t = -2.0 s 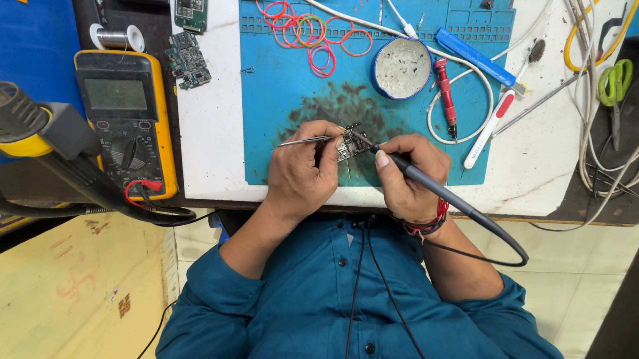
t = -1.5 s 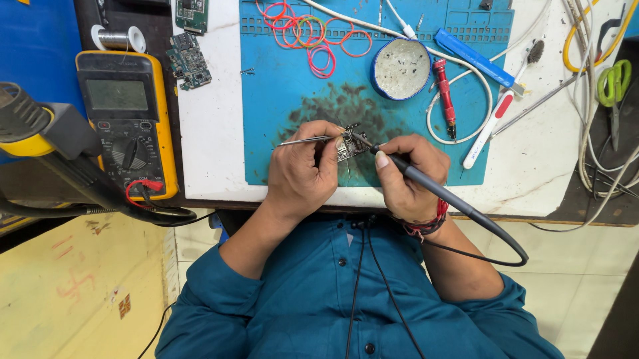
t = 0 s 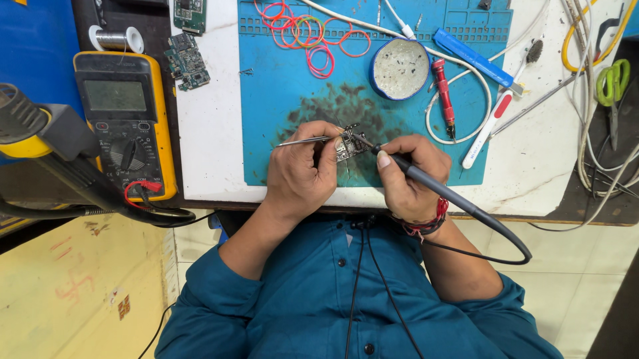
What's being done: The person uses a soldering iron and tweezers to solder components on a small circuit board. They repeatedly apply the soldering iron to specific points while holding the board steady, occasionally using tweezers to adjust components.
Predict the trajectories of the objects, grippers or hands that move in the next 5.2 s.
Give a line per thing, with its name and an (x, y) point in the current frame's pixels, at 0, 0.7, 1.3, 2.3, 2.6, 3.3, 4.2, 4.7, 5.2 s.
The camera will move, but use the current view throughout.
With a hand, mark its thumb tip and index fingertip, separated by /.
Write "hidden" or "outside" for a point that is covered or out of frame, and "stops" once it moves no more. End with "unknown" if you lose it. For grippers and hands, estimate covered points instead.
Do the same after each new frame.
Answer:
grey soldering iron: (431, 182) (429, 184) (430, 183) (428, 183) (427, 183) (374, 171) (415, 193) stops
metal tweezers: (308, 141) (308, 141) (308, 141) (308, 141) (308, 141) (290, 139) (309, 137) stops
small circuit board with silver shields: (346, 146) (346, 146) (347, 146) (347, 146) (347, 146) (340, 134) (336, 123) stops
right hand: (383, 153)/(389, 150) (382, 153)/(388, 149) (381, 152)/(388, 149) (381, 150)/(387, 147) (380, 150)/(387, 147) (347, 155)/(359, 122) (372, 156)/(378, 152) stops

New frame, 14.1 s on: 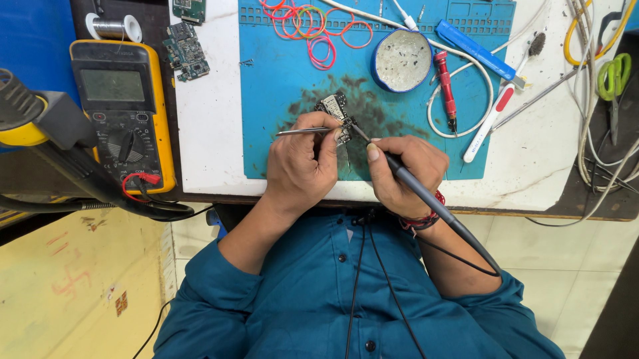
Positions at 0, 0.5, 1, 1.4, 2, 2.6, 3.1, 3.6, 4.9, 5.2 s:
right hand: (372, 145)/(378, 146) (373, 144)/(379, 145) (371, 146)/(379, 145) (370, 146)/(378, 146) (372, 144)/(380, 143) (370, 144)/(378, 144) (378, 141)/(390, 134) (373, 144)/(383, 139) stops

